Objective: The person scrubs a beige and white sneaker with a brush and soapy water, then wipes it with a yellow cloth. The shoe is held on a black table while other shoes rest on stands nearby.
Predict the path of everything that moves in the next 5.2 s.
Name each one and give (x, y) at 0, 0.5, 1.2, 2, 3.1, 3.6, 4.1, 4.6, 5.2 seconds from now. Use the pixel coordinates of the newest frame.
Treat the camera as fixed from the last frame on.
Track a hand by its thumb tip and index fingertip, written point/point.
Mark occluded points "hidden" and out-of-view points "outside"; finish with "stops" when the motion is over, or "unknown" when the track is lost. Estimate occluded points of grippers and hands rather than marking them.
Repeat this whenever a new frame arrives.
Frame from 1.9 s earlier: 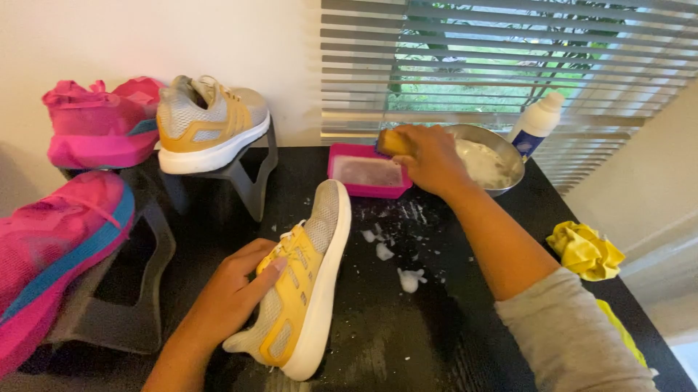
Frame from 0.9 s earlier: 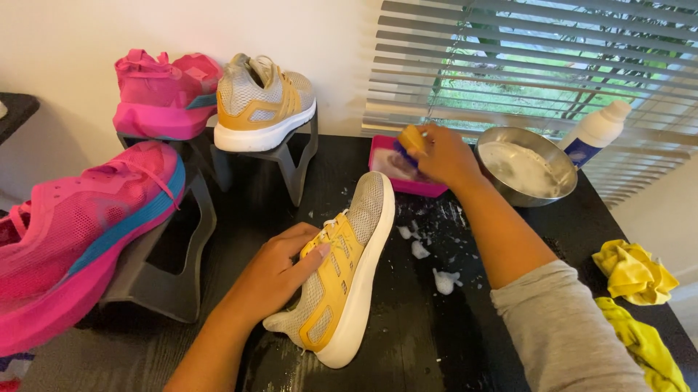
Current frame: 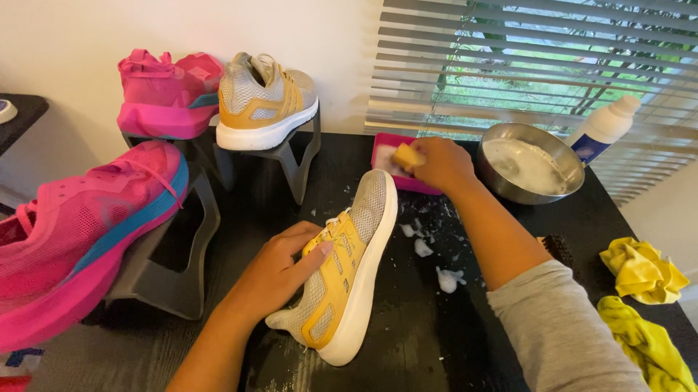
beige and yellow sneaker with white sole: (345, 268) (343, 267) (299, 300) (311, 303) stops
wooden brush with blue bristles: (408, 158) (435, 131) (451, 136) (416, 166) (425, 142) (431, 146) (453, 144) (418, 286) (382, 320)
left hand: (328, 244)/(336, 247) (339, 267)/(338, 237) (277, 289)/(300, 260) (354, 285)/(322, 279) (353, 281)/(328, 270) (350, 279)/(326, 271) (349, 278)/(333, 267) (348, 274)/(356, 255) (348, 275)/(352, 259)
right hand: (410, 169)/(411, 150) (431, 128)/(449, 114) (450, 147)/(465, 118) (419, 177)/(416, 155) (427, 156)/(430, 132) (431, 151)/(438, 127) (462, 140)/(460, 122) (399, 306)/(407, 268) (359, 337)/(353, 315)

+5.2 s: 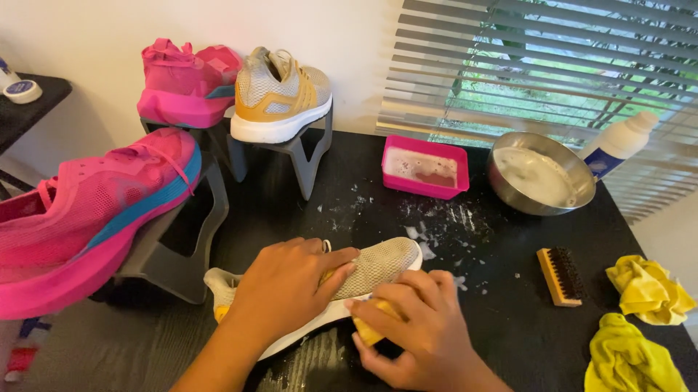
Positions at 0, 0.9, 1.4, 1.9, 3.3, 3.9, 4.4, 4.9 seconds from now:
wooden brush with blue bristles: (380, 317) (407, 287) (414, 299) (439, 266) (434, 271) (390, 309) (404, 282) (388, 309)
right hand: (356, 332)/(351, 309) (383, 296)/(384, 277) (397, 314)/(397, 285) (422, 274)/(427, 254) (415, 277)/(419, 257) (366, 320)/(362, 308) (384, 286)/(385, 270) (366, 323)/(362, 301)

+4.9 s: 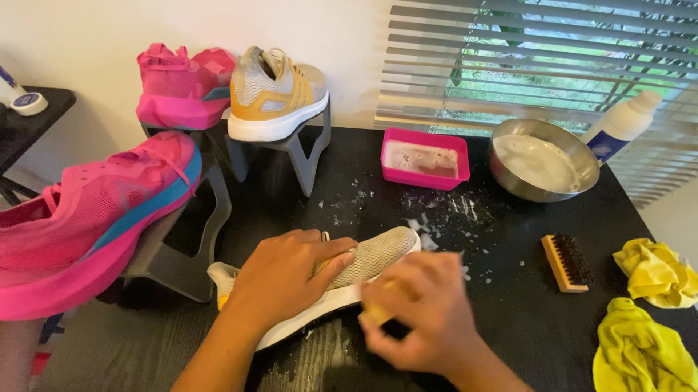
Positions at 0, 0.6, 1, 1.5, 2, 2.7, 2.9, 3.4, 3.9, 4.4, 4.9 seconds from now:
wooden brush with blue bristles: (386, 301) (428, 253) (427, 257) (388, 304) (386, 293) (394, 292) (432, 253) (401, 292) (420, 261) (428, 250) (373, 301)
right hand: (365, 315)/(360, 293) (408, 258)/(415, 237) (409, 262)/(413, 244) (361, 317)/(356, 302) (365, 305)/(356, 288) (376, 306)/(367, 287) (414, 263)/(418, 246) (376, 313)/(377, 292) (407, 272)/(404, 257) (414, 264)/(419, 237) (352, 320)/(342, 295)

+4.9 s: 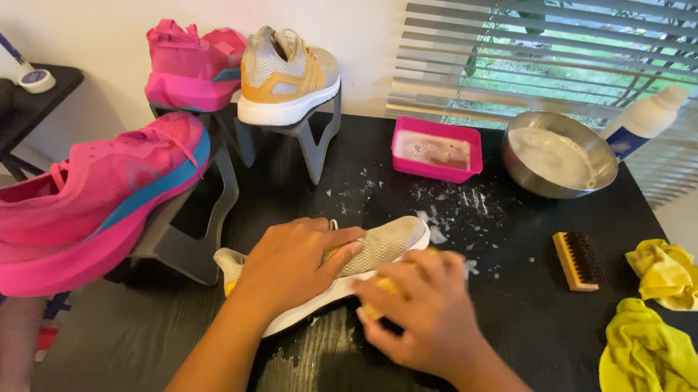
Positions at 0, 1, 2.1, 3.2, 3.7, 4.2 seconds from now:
wooden brush with blue bristles: (384, 293) (430, 265) (443, 261) (444, 251) (385, 299) (427, 254)
right hand: (362, 311)/(353, 286) (404, 272)/(401, 251) (420, 273)/(432, 243) (418, 260)/(423, 232) (364, 316)/(347, 302) (408, 266)/(396, 252)

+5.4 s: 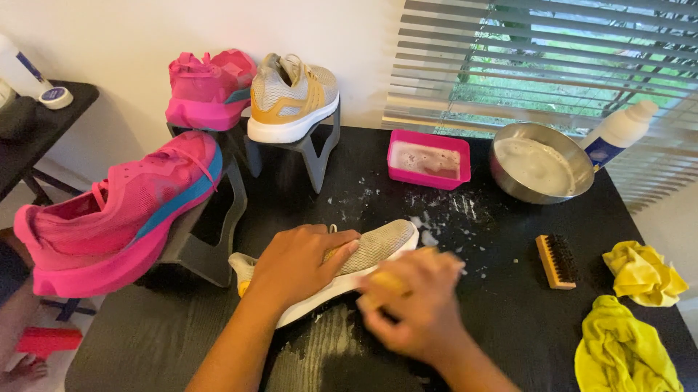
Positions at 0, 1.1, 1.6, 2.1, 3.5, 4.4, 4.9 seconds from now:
wooden brush with blue bristles: (389, 283) (393, 285) (429, 254) (447, 241) (425, 249) (434, 248) (386, 291)
right hand: (364, 297)/(357, 284) (373, 302)/(365, 292) (421, 263)/(418, 253) (431, 250)/(433, 230) (410, 257)/(410, 246) (420, 250)/(423, 236) (364, 303)/(357, 293)

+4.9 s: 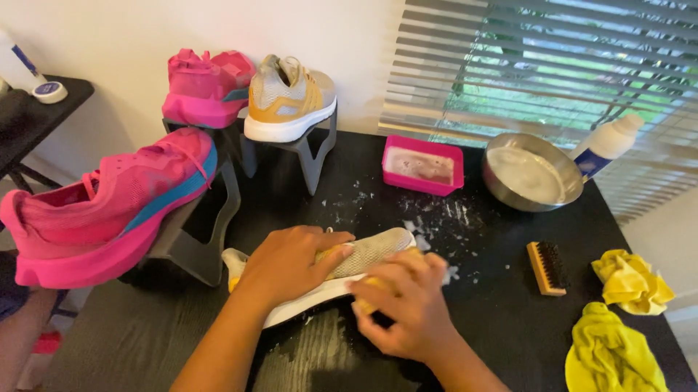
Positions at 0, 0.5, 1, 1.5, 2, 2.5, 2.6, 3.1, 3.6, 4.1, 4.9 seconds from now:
wooden brush with blue bristles: (380, 290) (404, 261) (424, 253) (381, 289) (384, 284) (404, 252) (405, 259) (382, 286) (415, 253) (424, 237) (408, 262)
right hand: (357, 302)/(350, 291) (394, 267)/(383, 252) (411, 255)/(410, 242) (364, 302)/(355, 288) (364, 293)/(356, 286) (389, 259)/(381, 247) (391, 268)/(382, 253) (363, 296)/(363, 277) (404, 262)/(404, 242) (411, 245)/(418, 226) (400, 268)/(398, 255)

